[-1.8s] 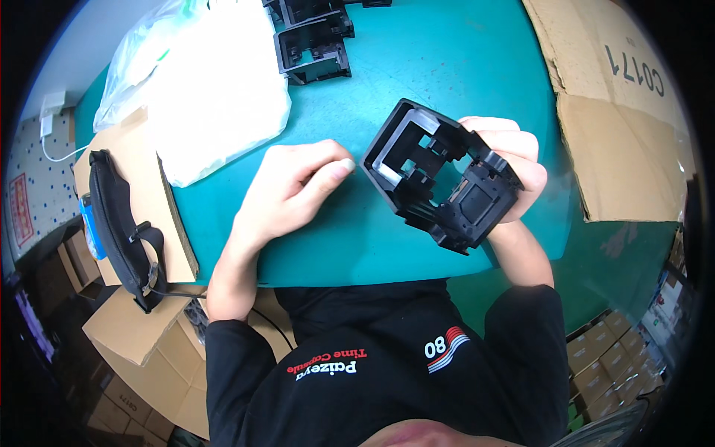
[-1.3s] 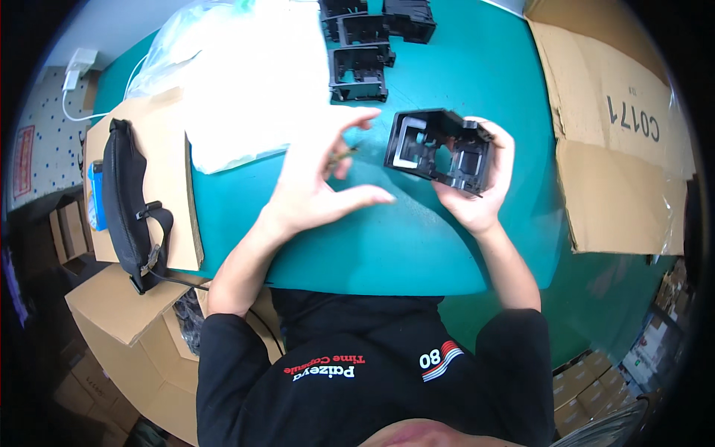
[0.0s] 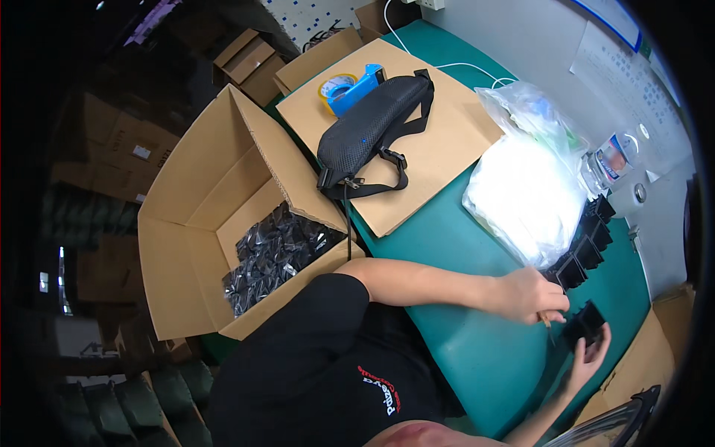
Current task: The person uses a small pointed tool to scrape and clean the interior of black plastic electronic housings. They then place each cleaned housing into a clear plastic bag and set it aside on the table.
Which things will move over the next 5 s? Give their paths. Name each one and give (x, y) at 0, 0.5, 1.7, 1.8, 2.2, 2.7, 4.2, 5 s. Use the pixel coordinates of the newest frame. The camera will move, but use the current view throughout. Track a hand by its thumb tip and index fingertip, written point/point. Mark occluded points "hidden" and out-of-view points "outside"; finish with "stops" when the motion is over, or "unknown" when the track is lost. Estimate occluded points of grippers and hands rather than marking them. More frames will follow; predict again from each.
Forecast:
black plastic housing: (583, 325) (562, 343) (575, 340) (575, 340) (575, 339) hidden (575, 342) (573, 341)
small pointed tool with red handle: (544, 318) (525, 345) (530, 328) (530, 327) (529, 327) (532, 327) (549, 314) (548, 305)
left hand: (554, 322)/(555, 307) (527, 341)/(544, 334) (524, 329)/(543, 323) (523, 329)/(542, 322) (523, 329)/(537, 321) (526, 327)/(536, 319) (545, 314)/(545, 305) (546, 308)/(540, 298)
right hand: (580, 340)/(604, 321) (542, 357)/(575, 326) (529, 343)/(564, 324) stops

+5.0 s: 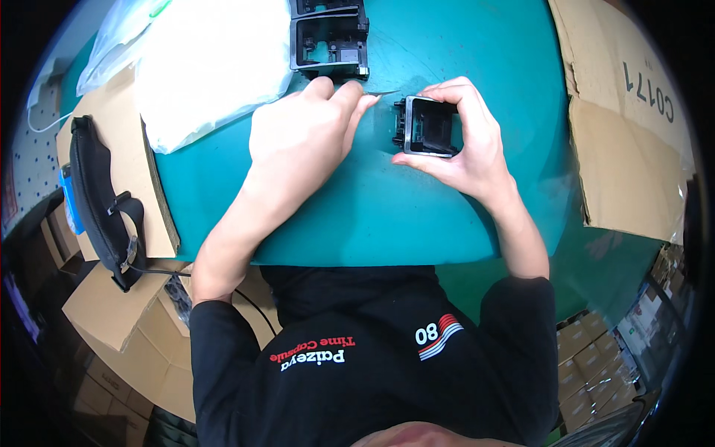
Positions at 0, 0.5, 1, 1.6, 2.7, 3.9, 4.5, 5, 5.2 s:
black plastic housing: (427, 126) (427, 126) (419, 171) (422, 175) (428, 150) (420, 148) (448, 134) (441, 131) (441, 134)
small pointed tool with red handle: (368, 95) (361, 92) (394, 129) (397, 139) (385, 151) (379, 160) (375, 127) (398, 154) (398, 152)
left hand: (369, 101)/(347, 101) (345, 101)/(336, 99) (372, 137)/(388, 120) (375, 146)/(395, 125) (359, 158)/(369, 144) (358, 167)/(357, 154) (354, 136)/(364, 114) (383, 161)/(392, 135) (387, 161)/(394, 132)
right hand: (397, 156)/(428, 99) (402, 153)/(412, 87) (429, 242)/(418, 116) (434, 249)/(418, 121) (403, 214)/(438, 129) (393, 192)/(391, 133) (428, 185)/(467, 84) (495, 78)/(412, 92) (498, 83)/(413, 92)

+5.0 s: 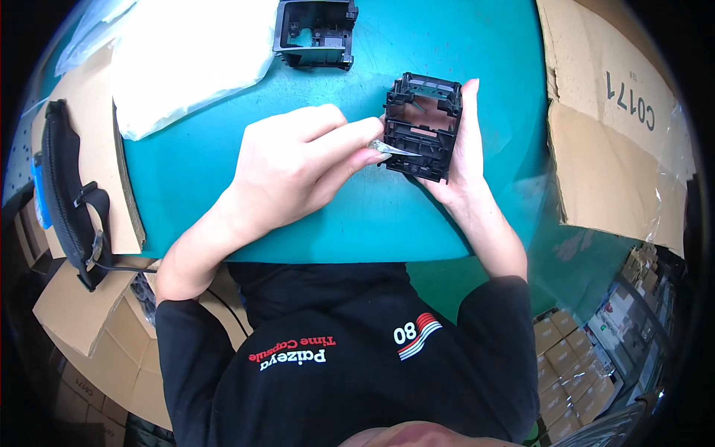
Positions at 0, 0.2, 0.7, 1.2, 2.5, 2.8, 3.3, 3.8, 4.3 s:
black plastic housing: (421, 126) (421, 129) (417, 133) (440, 130) (459, 161) (453, 169) (442, 169) stops
left hand: (361, 153)/(373, 125) (365, 152)/(376, 122) (360, 155)/(371, 126) (370, 166)/(376, 133) (350, 122)/(360, 101) (357, 157)/(382, 133) (362, 158)/(379, 137) (356, 157)/(377, 138) (364, 155)/(383, 137)
right hand: (481, 77)/(394, 86) (482, 82)/(396, 85) (474, 87)/(396, 88) (521, 131)/(414, 72) (434, 173)/(511, 136) (434, 171)/(504, 142) (424, 178)/(490, 141) stops

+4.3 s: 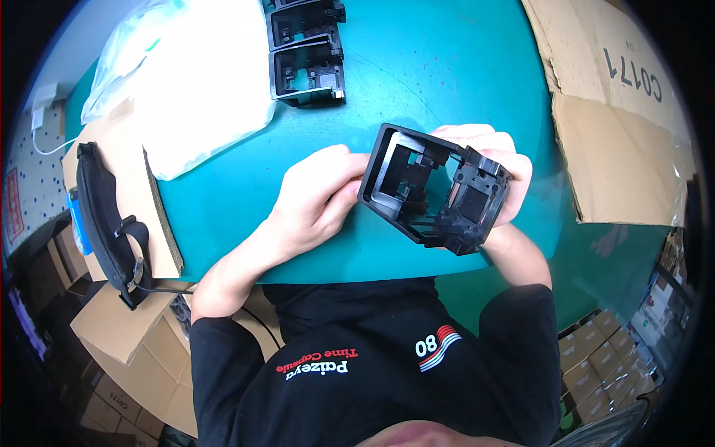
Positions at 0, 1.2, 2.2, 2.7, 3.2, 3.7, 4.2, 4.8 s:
black plastic housing: (433, 189) (431, 197) (417, 204) (408, 213) stops
small pointed tool with red handle: hidden hidden (341, 217) (344, 233) (340, 228) (332, 232) (346, 237) (340, 240)
left hand: (365, 181)/(380, 162) (366, 191)/(384, 186) (366, 261)/(384, 185) (365, 248)/(378, 192) (368, 230)/(376, 182) (359, 234)/(373, 200) (359, 236)/(380, 200) (359, 231)/(374, 204)
right hand: (415, 194)/(477, 156) (417, 207)/(472, 164) (396, 260)/(439, 158) (392, 265)/(419, 163) (392, 263)/(420, 165) (388, 253)/(424, 167) (386, 239)/(416, 166) (387, 239)/(416, 170)

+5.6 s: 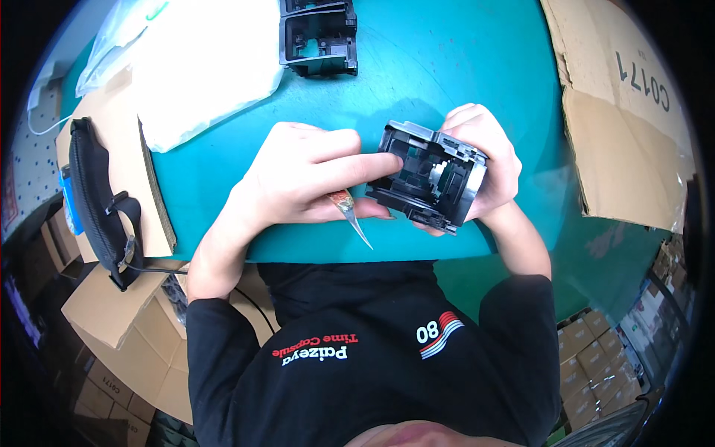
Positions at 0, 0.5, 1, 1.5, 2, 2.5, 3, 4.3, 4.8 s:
black plastic housing: (429, 177) (409, 199) (408, 201) (424, 199) (446, 148) (412, 189) (432, 133) (456, 39) (456, 39)
small pointed tool with red handle: (343, 202) (343, 221) (350, 226) (337, 231) (332, 192) (353, 201) (320, 161) (356, 149) (356, 149)
left hand: (375, 216)/(393, 162) (362, 208)/(382, 184) (362, 202)/(390, 182) (351, 202)/(390, 183) (366, 215)/(371, 158) (356, 195)/(395, 178) (347, 190)/(337, 168) (285, 86)/(276, 81) (326, 105)/(324, 70)
right hand: (404, 209)/(442, 134) (396, 230)/(422, 152) (392, 227)/(420, 154) (402, 243)/(441, 151) (424, 176)/(466, 108) (405, 199)/(423, 154) (421, 161)/(459, 98) (408, 142)/(456, 86) (408, 60)/(401, 73)

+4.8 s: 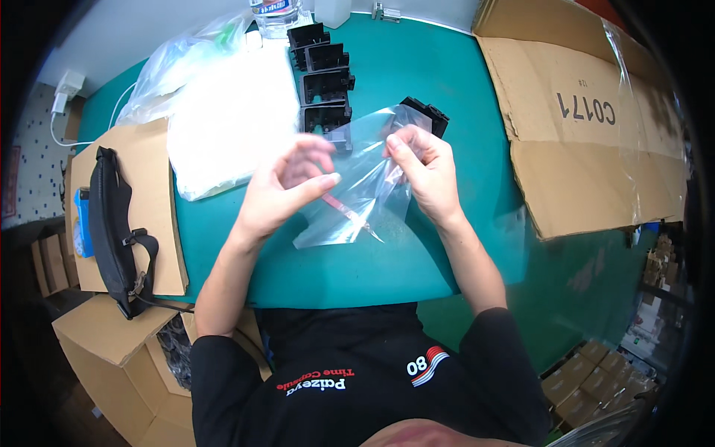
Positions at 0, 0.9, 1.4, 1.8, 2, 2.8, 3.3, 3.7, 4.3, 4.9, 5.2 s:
black plastic housing: (425, 118) (425, 118) (425, 118) (425, 118) (425, 118) (425, 118) (414, 138) (424, 173) (391, 156) (377, 145) (370, 147)
small clear plastic bag: (360, 179) (375, 134) (367, 134) (386, 143) (389, 111) (488, 118) (467, 120) (426, 121) (395, 115) (395, 123) (401, 125)
left hand: (332, 175)/(330, 150) (416, 157)/(398, 148) (393, 167)/(368, 170) (381, 168)/(379, 166) (372, 153)/(378, 134) (405, 166)/(399, 113) (401, 163)/(404, 153) (402, 197)/(418, 150) (390, 174)/(372, 132) (392, 174)/(345, 135) (390, 167)/(344, 129)
right hand: (387, 142)/(382, 151) (383, 181)/(392, 165) (414, 167)/(416, 160) (424, 160)/(428, 149) (417, 162)/(418, 141) (509, 134)/(513, 94) (486, 124)/(487, 97) (454, 133)/(454, 98) (431, 143)/(435, 113) (380, 180)/(397, 182) (382, 176)/(386, 168)

